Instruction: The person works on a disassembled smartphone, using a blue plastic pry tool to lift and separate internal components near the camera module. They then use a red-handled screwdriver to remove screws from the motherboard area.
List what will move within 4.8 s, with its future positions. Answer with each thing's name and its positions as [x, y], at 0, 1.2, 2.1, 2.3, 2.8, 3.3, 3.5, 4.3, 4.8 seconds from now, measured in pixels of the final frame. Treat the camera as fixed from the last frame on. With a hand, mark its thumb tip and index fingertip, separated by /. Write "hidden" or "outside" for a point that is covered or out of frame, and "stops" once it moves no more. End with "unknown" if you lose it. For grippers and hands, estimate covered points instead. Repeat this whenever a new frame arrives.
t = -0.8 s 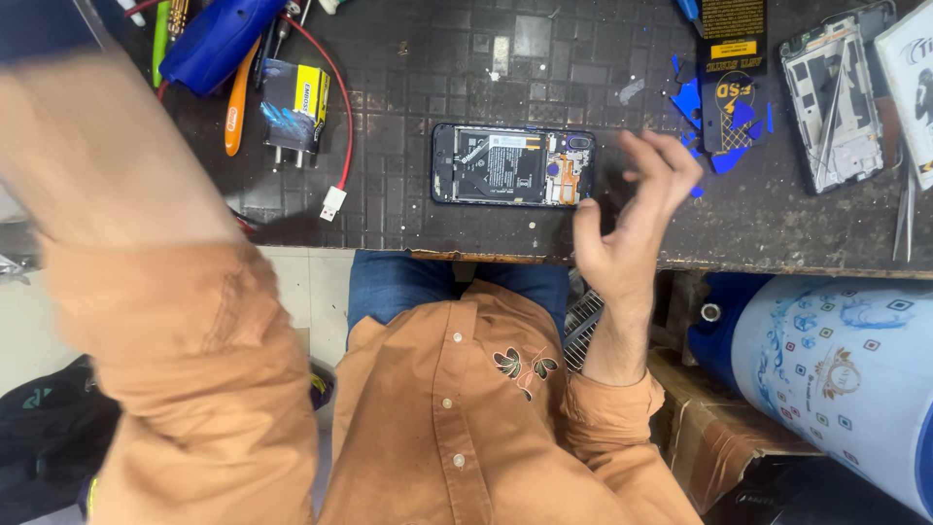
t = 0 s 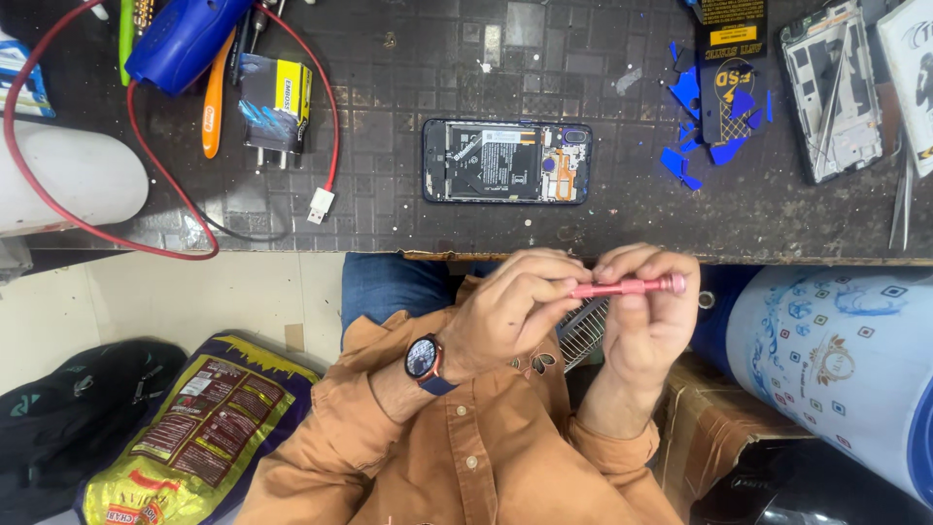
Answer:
red-handled precision screwdriver: [624, 287] [649, 171] [651, 140] [639, 129] [623, 120] [587, 116] [594, 120] [596, 121] [589, 121]
left hand: [574, 301]/[562, 289] [506, 211]/[459, 109] [507, 212]/[482, 116] stops
right hand: [617, 295]/[639, 277] [611, 172]/[731, 149] [609, 143]/[738, 118] [599, 133]/[719, 103] [583, 133]/[685, 88] [571, 118]/[604, 77] [577, 121]/[604, 85] [572, 123]/[587, 104] [564, 129]/[575, 102]

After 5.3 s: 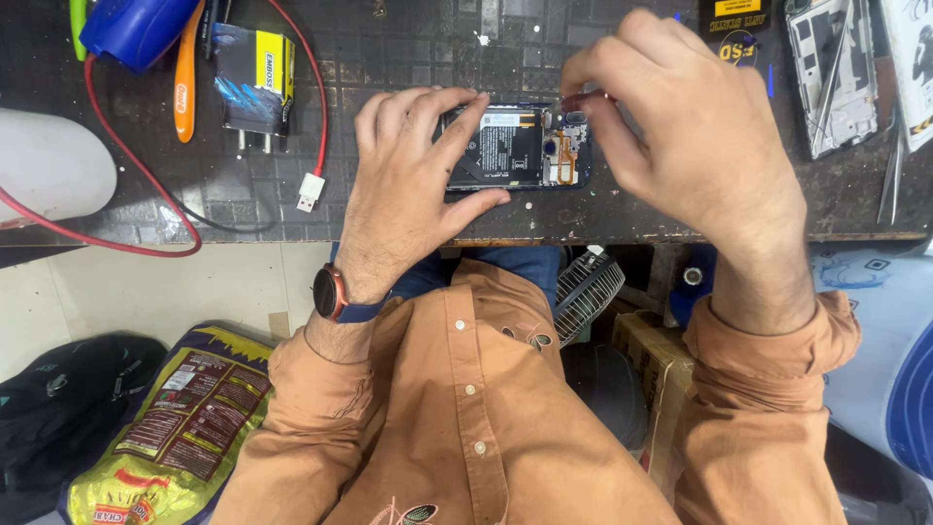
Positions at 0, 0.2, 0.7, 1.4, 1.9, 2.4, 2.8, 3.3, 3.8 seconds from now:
red-handled precision screwdriver: [592, 98] [593, 95] [607, 93] [642, 97] [642, 144] [641, 144] [607, 159] [603, 154] [594, 157]
left hand: [505, 199]/[480, 98] [506, 201]/[482, 98] [506, 201]/[483, 100] [546, 133]/[541, 110] [520, 37]/outside [527, 123]/[532, 85] [525, 135]/[529, 100] stops
right hand: [594, 102]/[587, 84] [582, 113]/[591, 69] [577, 98]/[591, 71] [656, 82]/[689, 59] [603, 146]/[700, 112] [602, 145]/[686, 117] [582, 163]/[634, 137] [579, 151]/[614, 135] [585, 161]/[597, 151]

